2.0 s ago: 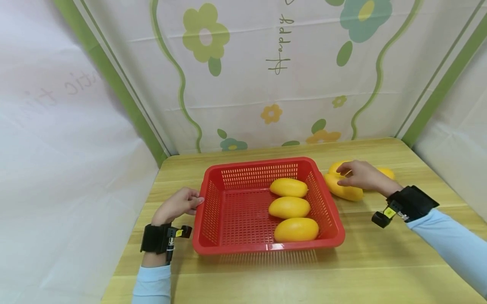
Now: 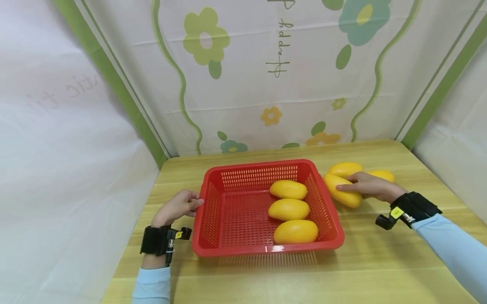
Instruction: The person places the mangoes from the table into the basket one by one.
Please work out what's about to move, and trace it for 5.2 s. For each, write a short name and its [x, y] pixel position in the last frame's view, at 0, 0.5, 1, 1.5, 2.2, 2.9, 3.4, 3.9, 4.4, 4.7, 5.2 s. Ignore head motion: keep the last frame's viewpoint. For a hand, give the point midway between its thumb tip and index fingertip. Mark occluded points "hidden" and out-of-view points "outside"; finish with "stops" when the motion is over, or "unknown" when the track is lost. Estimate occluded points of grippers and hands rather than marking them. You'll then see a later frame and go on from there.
yellow mango: [343, 191] [343, 186] [340, 181] [334, 178] [316, 185] [297, 190] [284, 198] [273, 204] [263, 211] [260, 214] [255, 216]
right hand: [340, 189] [341, 182] [339, 177] [332, 175] [314, 183] [294, 188] [280, 195] [270, 204] [260, 210] [257, 213] [252, 213]

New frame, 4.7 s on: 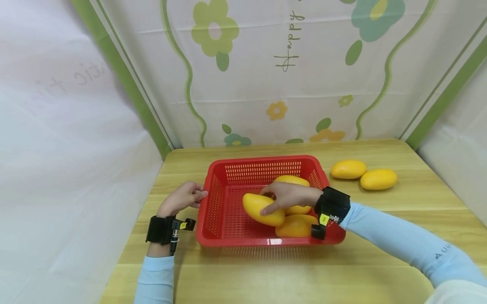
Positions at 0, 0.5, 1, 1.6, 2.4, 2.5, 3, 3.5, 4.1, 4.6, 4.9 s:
yellow mango: [263, 209] [259, 211] [254, 218] [253, 226] stops
right hand: [260, 208] [255, 208] [250, 217] [250, 224] [252, 226] [252, 224] [261, 215] [271, 200] [296, 181] [318, 175] [326, 170]

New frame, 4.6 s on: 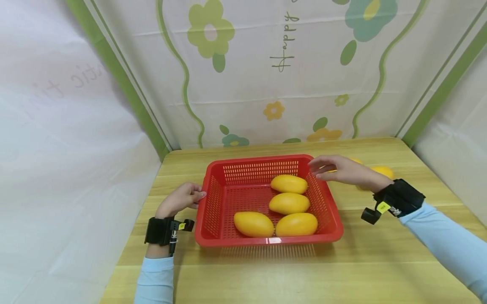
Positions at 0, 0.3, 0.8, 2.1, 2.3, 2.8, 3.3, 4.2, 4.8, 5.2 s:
yellow mango: [350, 165] [350, 165] [350, 165] [345, 168] [344, 169] [342, 168] [338, 167] [339, 165] [334, 165] [330, 166]
right hand: [315, 174] [322, 169] [336, 163] [344, 166] [343, 166] [341, 166] [339, 163] [342, 159] [337, 159] [332, 160]

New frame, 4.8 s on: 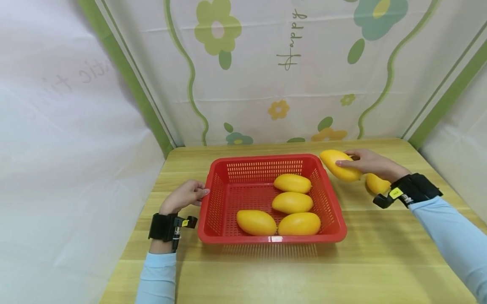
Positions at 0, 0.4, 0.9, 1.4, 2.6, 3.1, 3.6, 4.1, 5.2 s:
yellow mango: [340, 165] [336, 166] [331, 166] [321, 168] [297, 170] [290, 173] [281, 177] [272, 183] [262, 191]
right hand: [343, 159] [337, 160] [331, 161] [320, 164] [294, 168] [286, 171] [277, 175] [270, 180] [259, 193]

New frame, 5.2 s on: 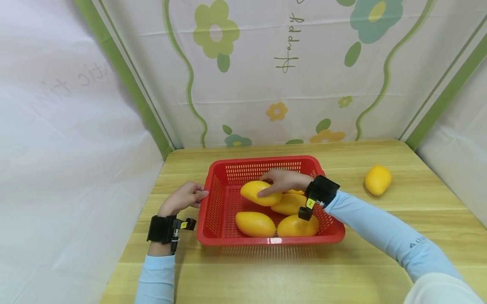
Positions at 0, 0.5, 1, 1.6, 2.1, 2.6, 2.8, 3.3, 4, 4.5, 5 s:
yellow mango: [261, 193] [257, 197] [254, 199] [252, 202] stops
right hand: [258, 194] [254, 196] [250, 196] [248, 199] [251, 199] [270, 185] [278, 184] [296, 180] [318, 174] [341, 173] [369, 169]

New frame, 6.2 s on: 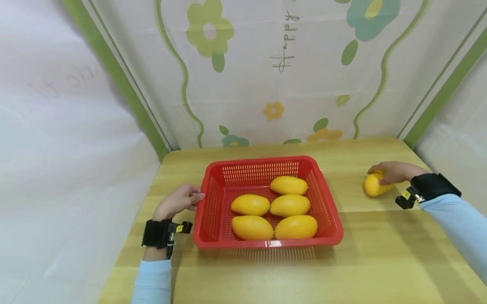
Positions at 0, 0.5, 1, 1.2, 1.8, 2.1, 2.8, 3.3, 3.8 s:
yellow mango: [378, 183] [385, 187] [386, 190] [387, 191] [379, 187] [370, 186] [367, 182] [362, 179] [356, 178]

